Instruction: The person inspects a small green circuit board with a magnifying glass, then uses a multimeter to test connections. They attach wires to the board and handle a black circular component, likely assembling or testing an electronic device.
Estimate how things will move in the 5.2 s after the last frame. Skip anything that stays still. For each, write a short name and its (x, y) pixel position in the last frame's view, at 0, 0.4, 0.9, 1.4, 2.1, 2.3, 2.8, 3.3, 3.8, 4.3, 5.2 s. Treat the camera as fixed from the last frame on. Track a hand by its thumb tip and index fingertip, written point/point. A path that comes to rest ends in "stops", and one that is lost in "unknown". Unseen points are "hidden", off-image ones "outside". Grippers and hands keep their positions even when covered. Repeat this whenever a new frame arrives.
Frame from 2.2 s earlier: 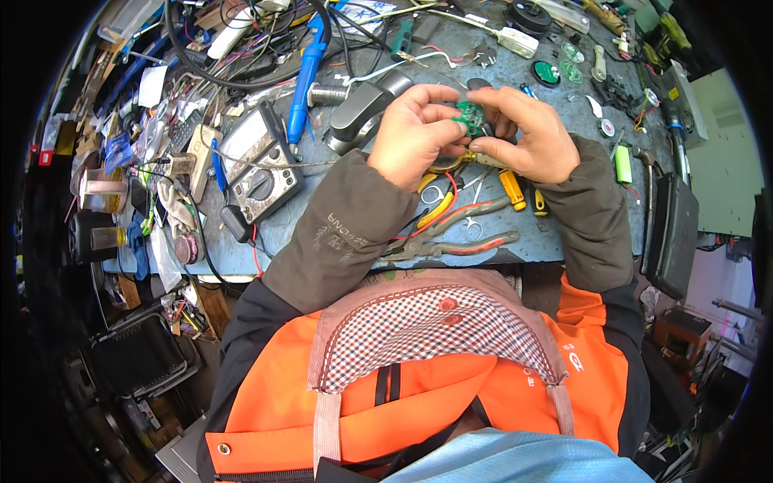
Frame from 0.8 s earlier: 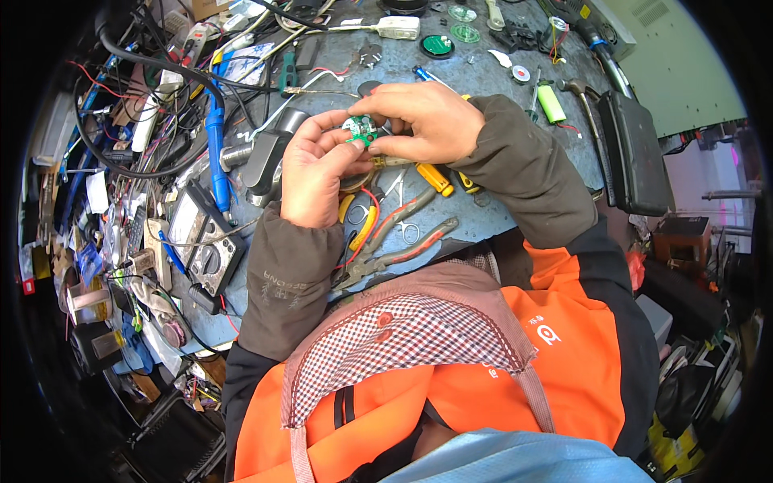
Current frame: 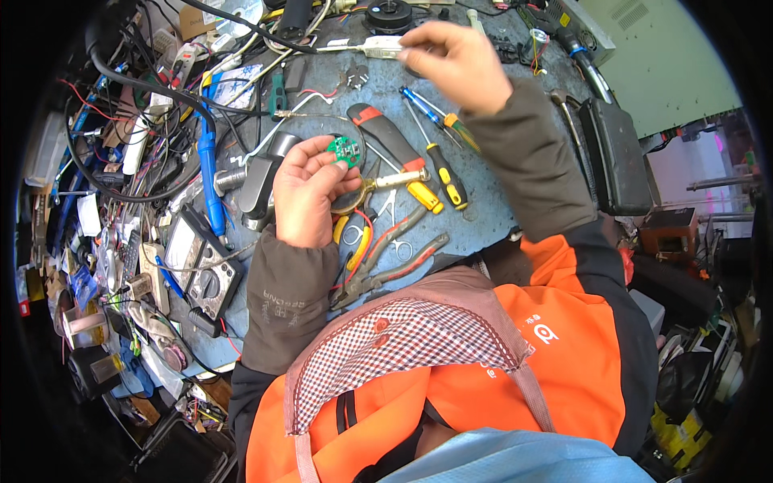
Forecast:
small round green circuit board: (344, 151) (344, 149) (351, 145) (349, 144) (356, 146) (358, 147) (359, 148) (361, 150) (362, 149) (334, 135) (329, 135)
round black circuit board: hidden hidden hidden (453, 16) (463, 22) (465, 22) (471, 23) (475, 21) (479, 19) (373, 120) (359, 142)
right hand: (406, 57)/(406, 49) (432, 34)/(435, 27) (451, 7)/(454, 8) (462, 15)/(462, 16) (470, 17)/(467, 14) (471, 16)/(469, 13) (477, 17)/(476, 13) (486, 12)/(482, 9) (492, 12)/(492, 8) (388, 114)/(382, 116) (377, 129)/(368, 136)

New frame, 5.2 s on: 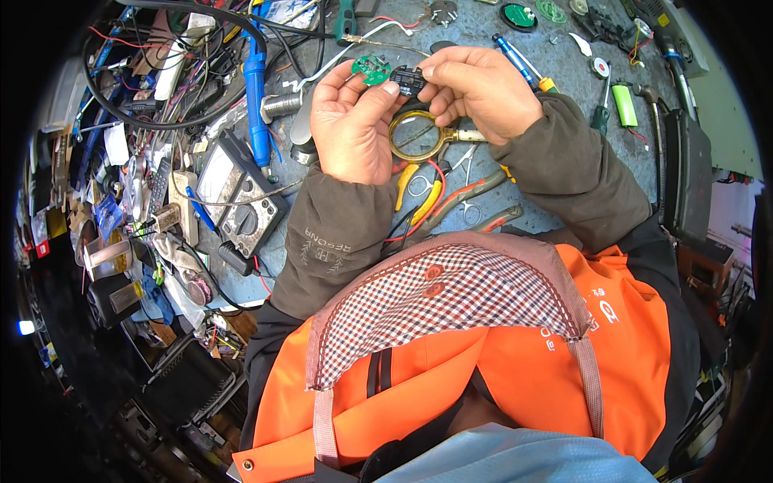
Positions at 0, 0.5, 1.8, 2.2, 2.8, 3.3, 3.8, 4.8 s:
small round green circuit board: (371, 70) hidden (375, 75) (386, 73) (392, 73) stops
right hand: (429, 69)/(418, 76) (428, 68)/(415, 75) (420, 76)/(412, 69) (413, 83)/(404, 65) stops

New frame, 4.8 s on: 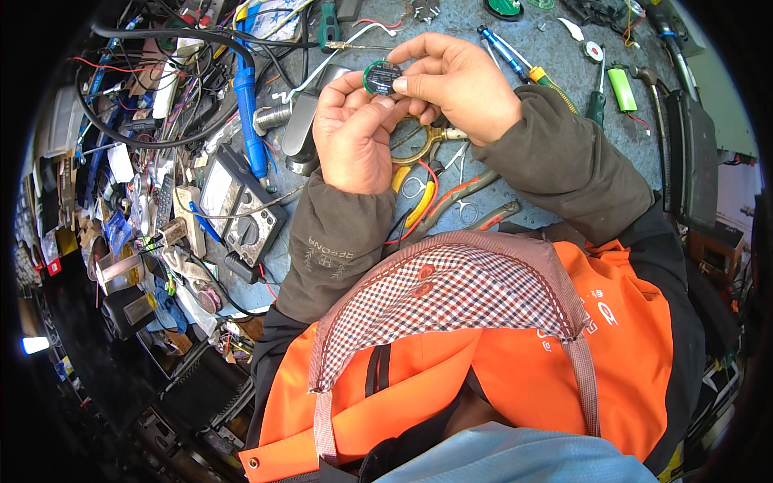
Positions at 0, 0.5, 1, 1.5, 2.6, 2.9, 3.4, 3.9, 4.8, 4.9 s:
round black circuit board: (384, 78) (385, 79) (385, 80) (384, 80) (384, 80) (390, 78) (403, 108) (404, 111) (389, 86) (390, 85)
left hand: (381, 101)/(366, 73) (384, 101)/(366, 75) (382, 102)/(366, 74) (382, 100)/(368, 75) (380, 99)/(370, 76) (373, 89)/(375, 76) (370, 96)/(377, 80) (371, 98)/(376, 85) (375, 94)/(371, 81) (376, 94)/(370, 81)
right hand: (401, 82)/(391, 65) (401, 84)/(389, 65) (402, 85)/(389, 66) (399, 86)/(389, 67) (400, 85)/(388, 66) (412, 74)/(389, 55) (418, 95)/(382, 76) (417, 99)/(387, 86) (408, 85)/(390, 61) (408, 85)/(391, 61)

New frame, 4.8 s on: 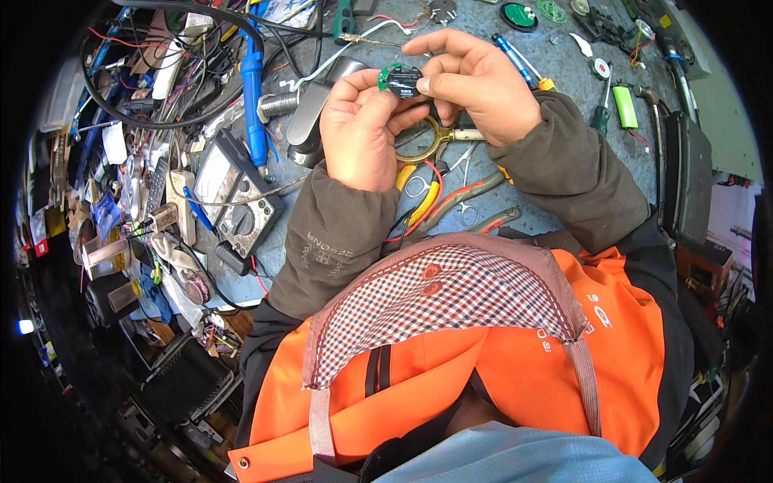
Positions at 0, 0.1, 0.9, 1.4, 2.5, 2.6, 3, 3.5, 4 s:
small round green circuit board: (393, 78) (393, 78) (392, 78) (396, 76) (386, 89) (381, 87) (373, 82) (281, 61) (214, 92)
round black circuit board: (405, 81) (405, 81) (401, 78) (404, 77) outside outside hidden hidden hidden
left hand: (388, 88)/(385, 74) (389, 88)/(384, 74) (390, 90)/(385, 75) (391, 92)/(386, 75) (374, 95)/(370, 83) (371, 94)/(367, 82) (351, 87)/(357, 76) (256, 88)/(264, 71) (235, 104)/(189, 99)
right hand: (425, 82)/(407, 56) (424, 82)/(408, 57) (421, 82)/(407, 60) (420, 82)/(409, 63) outside outside outside (513, 0)/outside (366, 56)/(367, 49)

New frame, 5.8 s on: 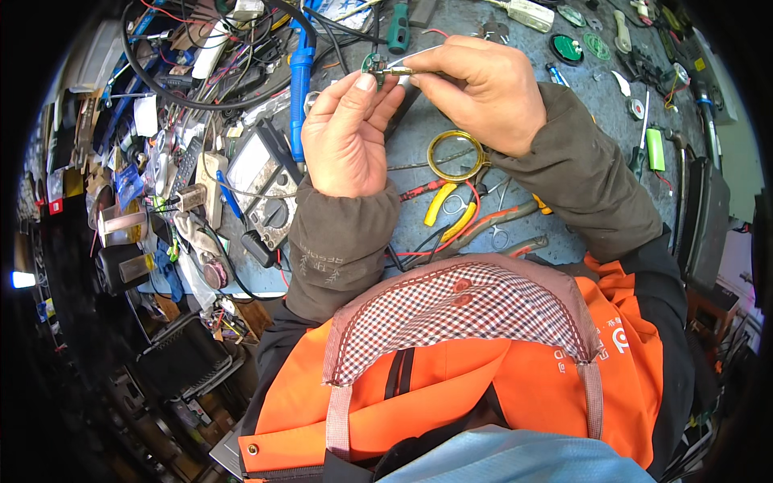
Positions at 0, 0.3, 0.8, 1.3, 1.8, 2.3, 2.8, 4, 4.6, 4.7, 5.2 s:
small round green circuit board: (373, 69) (375, 71) (385, 75) (377, 83) (395, 91) (382, 88) (398, 97) (393, 74) (392, 73) (392, 74) (411, 82)
braided charging cable with gold plug: (396, 70) (397, 74) (403, 78) (410, 87) stops
red multimeter probe: (422, 190) (422, 190) (422, 190) (422, 190) (422, 190) (422, 190) (404, 200) hidden (429, 214) (429, 218) (488, 143)
black multimeter probe: (425, 163) (425, 163) (425, 163) (425, 163) (425, 163) (425, 163) (425, 163) (425, 163) (400, 154) (398, 153) (500, 104)
left hand: (360, 80)/(364, 72) (356, 82)/(368, 75) (363, 84)/(377, 78) (359, 80)/(367, 77) (367, 85)/(387, 77) (352, 84)/(375, 78) (371, 80)/(393, 76) (361, 63)/(391, 60) (361, 66)/(392, 54) (360, 67)/(391, 55) (384, 78)/(408, 57)
right hand: (428, 76)/(412, 60) (427, 78)/(414, 64) (423, 86)/(420, 76) (466, 40)/(459, 15) (596, 162)/(592, 147) (522, 210)/(514, 197) (429, 194)/(420, 188) (401, 249)/(392, 240) (423, 223)/(412, 213) (416, 224)/(410, 213) (459, 122)/(444, 99)

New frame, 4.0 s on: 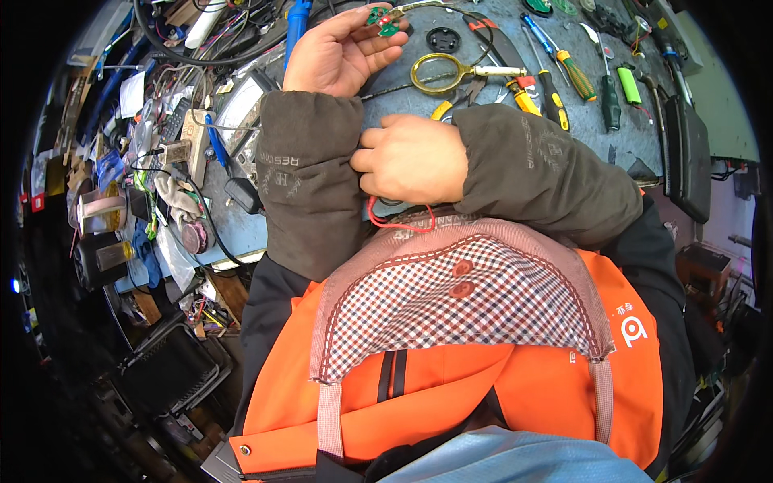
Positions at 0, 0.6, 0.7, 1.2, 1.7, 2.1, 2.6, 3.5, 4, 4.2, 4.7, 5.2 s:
small round green circuit board: (384, 22) (383, 23) (383, 24) (401, 28) (409, 37) (412, 38) (412, 37) (385, 51) (390, 52) stops
red multimeter probe: hidden (422, 141) (422, 148) (477, 50) (479, 57) (471, 59) (473, 59) (443, 55) stops
black multimeter probe: (393, 89) (391, 91) (388, 92) (485, 33) (473, 38) (475, 37) (479, 37) (469, 33) stops
left hand: (355, 11)/(382, 10) (354, 14)/(383, 8) (353, 16)/(382, 9) (376, 22)/(398, 9) (387, 34)/(402, 17) (388, 36)/(401, 20) (392, 38)/(401, 21) (368, 51)/(374, 36) (375, 56)/(378, 38) stops
right hand: (392, 191)/(382, 184) (415, 153)/(404, 142) (408, 156)/(402, 144) (448, 33)/(433, 17) (453, 35)/(440, 23) (452, 36)/(441, 28) (454, 35)/(444, 27) (445, 23)/(432, 25) (441, 32)/(428, 31) stops

